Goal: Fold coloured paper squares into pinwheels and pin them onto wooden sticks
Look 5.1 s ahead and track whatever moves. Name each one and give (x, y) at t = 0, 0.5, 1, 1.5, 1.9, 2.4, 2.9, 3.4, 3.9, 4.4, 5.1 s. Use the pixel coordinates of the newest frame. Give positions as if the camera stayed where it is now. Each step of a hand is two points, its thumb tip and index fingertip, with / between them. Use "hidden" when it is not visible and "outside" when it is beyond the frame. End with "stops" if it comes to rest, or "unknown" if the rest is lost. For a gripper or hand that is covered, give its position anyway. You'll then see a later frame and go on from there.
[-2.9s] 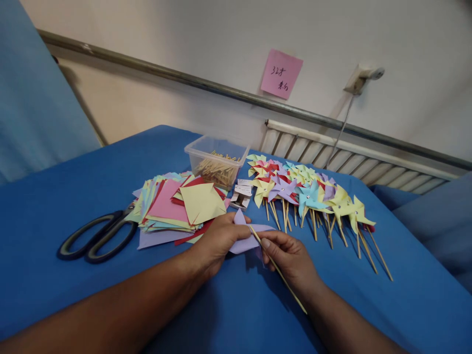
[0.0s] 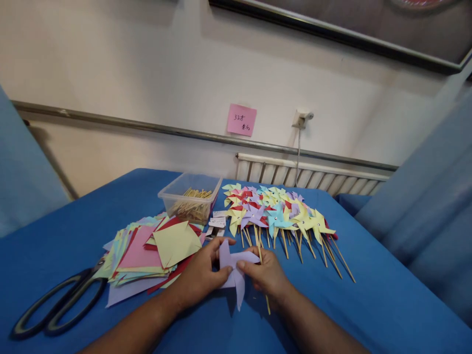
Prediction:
purple paper pinwheel: (235, 268) (238, 255) (235, 259) (228, 249) (227, 250) (231, 255) stops
wooden stick: (263, 277) (259, 277) (257, 282) (255, 277) (248, 284) (250, 291) stops
left hand: (236, 266)/(235, 244) (240, 259)/(236, 254) (238, 258)/(231, 266) (228, 252)/(219, 261) (228, 255)/(222, 264) (232, 258)/(226, 269) stops
right hand: (238, 260)/(242, 261) (239, 253)/(238, 252) (236, 255)/(237, 256) (251, 263)/(244, 273) (238, 263)/(233, 273) (235, 264)/(241, 275) (235, 264)/(240, 275) (233, 265)/(240, 276) (232, 267)/(240, 276) (232, 268)/(241, 275) (235, 265)/(242, 275)

